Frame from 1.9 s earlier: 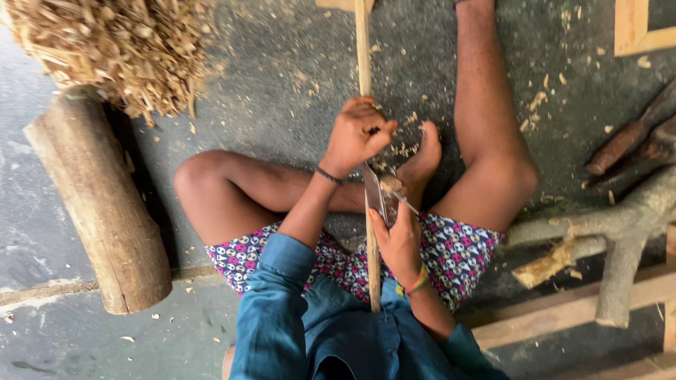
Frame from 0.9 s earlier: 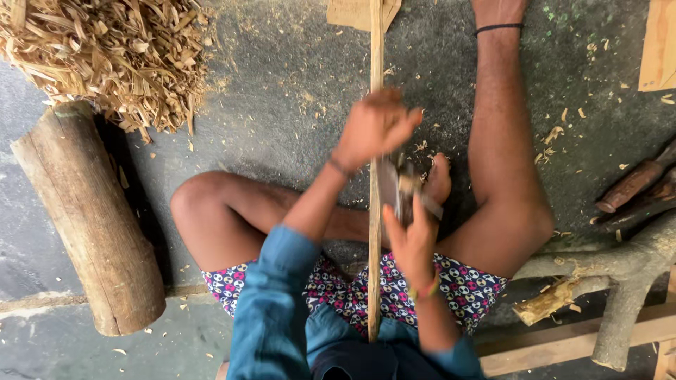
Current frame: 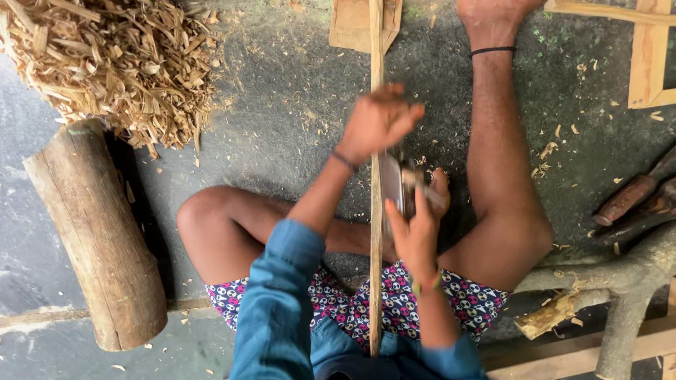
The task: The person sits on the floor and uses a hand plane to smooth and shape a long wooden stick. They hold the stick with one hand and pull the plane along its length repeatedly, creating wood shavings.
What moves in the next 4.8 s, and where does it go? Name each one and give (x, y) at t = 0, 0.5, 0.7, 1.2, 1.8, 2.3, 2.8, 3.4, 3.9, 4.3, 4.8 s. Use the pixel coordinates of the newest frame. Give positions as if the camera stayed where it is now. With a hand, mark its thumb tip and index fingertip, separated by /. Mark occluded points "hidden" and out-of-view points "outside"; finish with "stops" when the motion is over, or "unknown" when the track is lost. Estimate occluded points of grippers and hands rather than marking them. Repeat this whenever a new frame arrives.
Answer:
metal hand plane: (397, 179) (396, 161) (394, 142) (391, 219) (395, 171) (398, 149) (394, 185) (394, 87) (387, 206) (397, 113) (399, 173)
left hand: (419, 111)/(397, 125) (406, 95)/(397, 100) (416, 67)/(398, 75) (403, 159)/(393, 164) (415, 104)/(398, 111) (408, 84)/(396, 96) (410, 123)/(400, 128) (403, 6)/(391, 18) (386, 145)/(378, 147) (401, 46)/(395, 50) (407, 112)/(400, 115)
right hand: (390, 200)/(416, 183) (389, 182)/(412, 163) (385, 163)/(408, 142) (380, 240)/(394, 226) (384, 194)/(408, 172) (389, 179)/(410, 164) (383, 210)/(405, 193) (388, 115)/(408, 85) (380, 228)/(397, 205) (393, 138)/(408, 117) (390, 194)/(415, 175)

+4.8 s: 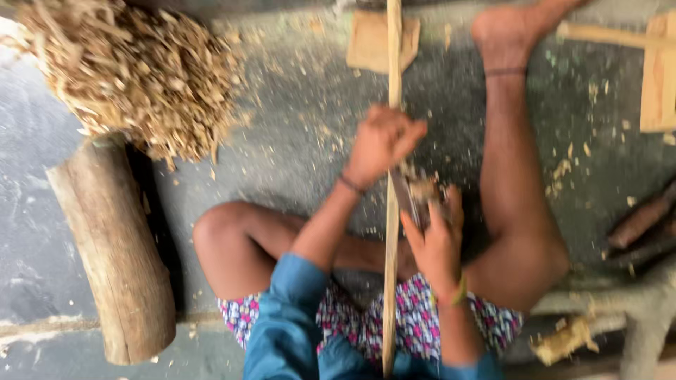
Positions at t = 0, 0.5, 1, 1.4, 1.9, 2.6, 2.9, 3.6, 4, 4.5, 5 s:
metal hand plane: (412, 192) (410, 98) (415, 201) (407, 96) (418, 205) (411, 228) (433, 238) (431, 226) (433, 223) (434, 226) (401, 214)
long wooden stick: (392, 190) (392, 190) (392, 190) (392, 190) (392, 190) (390, 199) (377, 203) (386, 194) (387, 189) stops
left hand: (422, 131)/(414, 134) (421, 13)/(406, 26) (433, 142)/(414, 147) (415, 20)/(404, 32) (371, 236)/(369, 225) (399, 282)/(395, 276) (389, 275)/(388, 273) (397, 267)/(393, 265) (398, 264)/(393, 272) (403, 265)/(398, 270) (349, 208)/(341, 185)
right hand: (403, 213)/(428, 194) (404, 126)/(423, 98) (408, 224)/(430, 199) (401, 123)/(421, 93) (414, 221)/(441, 204) (411, 253)/(425, 234) (428, 253)/(435, 234) (429, 247)/(434, 229) (433, 243)/(434, 227) (433, 251)/(436, 233) (400, 258)/(411, 242)

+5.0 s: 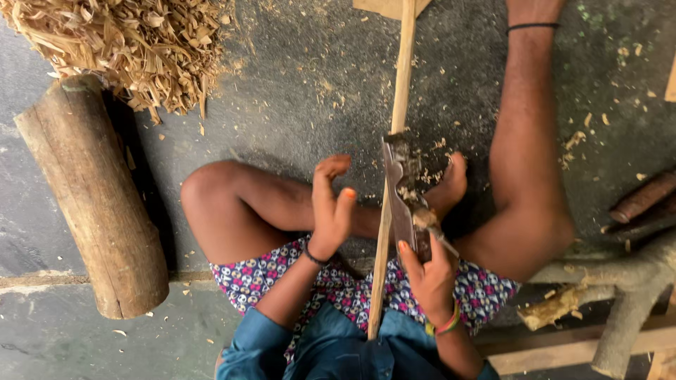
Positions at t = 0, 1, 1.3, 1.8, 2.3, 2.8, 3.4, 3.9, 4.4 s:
metal hand plane: (407, 197) (406, 218) (398, 237) (404, 210) (406, 239) (416, 149) (400, 225) (430, 95) (399, 224)
left hand: (353, 188)/(344, 163) (427, 164)/(420, 159) (411, 190)/(406, 186) (419, 151)/(415, 148) (421, 191)/(417, 185) (429, 84)/(429, 84) (412, 165)/(408, 165) (450, 6)/(445, 9) (417, 162)/(416, 159)
right hand: (402, 244)/(416, 228) (394, 240)/(427, 216) (390, 264)/(417, 241) (394, 230)/(425, 207) (394, 261)/(425, 240) (406, 168)/(440, 139) (393, 244)/(421, 224) (420, 122)/(460, 82) (392, 246)/(417, 227)

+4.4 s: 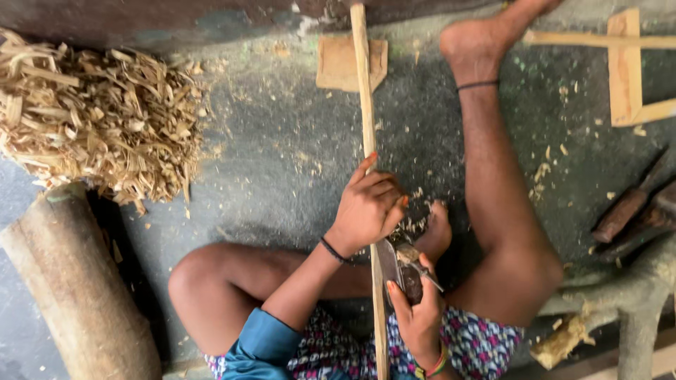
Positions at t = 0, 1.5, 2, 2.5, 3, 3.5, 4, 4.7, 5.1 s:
metal hand plane: (395, 259) (401, 171) (407, 225) (394, 160) (404, 185) (411, 182) (399, 153) (397, 231) (397, 117)
left hand: (401, 197)/(401, 193) (402, 104)/(399, 103) (403, 168)/(400, 166) (383, 97)/(380, 95) (398, 125)/(395, 114) (412, 115)/(397, 122) (403, 93)/(392, 90) (402, 173)/(399, 172) (405, 44)/(400, 39)
right hand: (392, 281)/(414, 258) (399, 194)/(428, 157) (402, 245)/(429, 224) (392, 194)/(415, 153) (402, 213)/(429, 178) (404, 210)/(431, 174) (395, 182)/(422, 147) (389, 250)/(422, 221) (393, 143)/(425, 97)

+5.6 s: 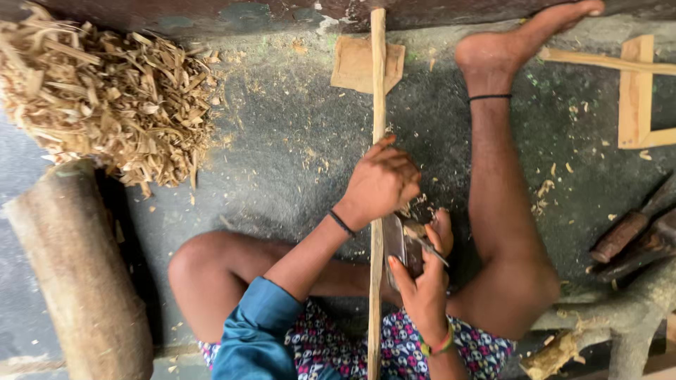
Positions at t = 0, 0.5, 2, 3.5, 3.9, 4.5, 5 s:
metal hand plane: (402, 237) (406, 145) (405, 232) (403, 169) (401, 159) (406, 123) (400, 209)
left hand: (417, 181)/(412, 180) (415, 89)/(407, 87) (412, 181)/(405, 179) (404, 109)/(400, 118) (403, 96)/(399, 98) (400, 61)/(402, 68) (391, 154)/(396, 156)
right hand: (393, 257)/(425, 227) (398, 173)/(429, 132) (395, 245)/(431, 224) (394, 196)/(412, 177) (393, 187)/(410, 174) (398, 153)/(420, 137) (390, 237)/(415, 225)

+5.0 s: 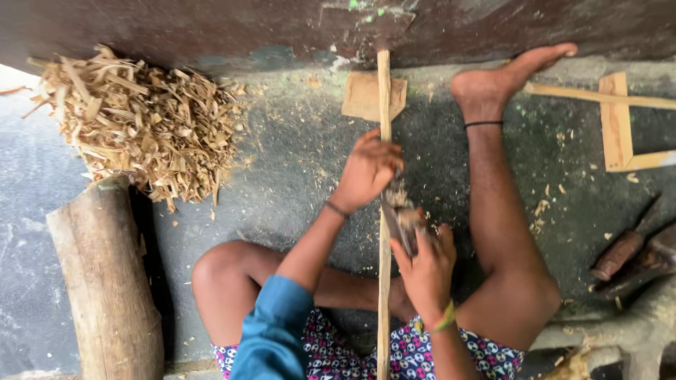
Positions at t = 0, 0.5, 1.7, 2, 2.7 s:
metal hand plane: (401, 215) (409, 152) (401, 113) (402, 170) (407, 114)
left hand: (391, 166)/(396, 169) (405, 106)/(407, 110) (403, 68)/(388, 55) (407, 127)/(386, 104) (409, 70)/(388, 60)
right hand: (394, 242)/(416, 228) (399, 175)/(418, 165) (393, 138)/(412, 123) (395, 194)/(417, 181) (399, 144)/(418, 131)

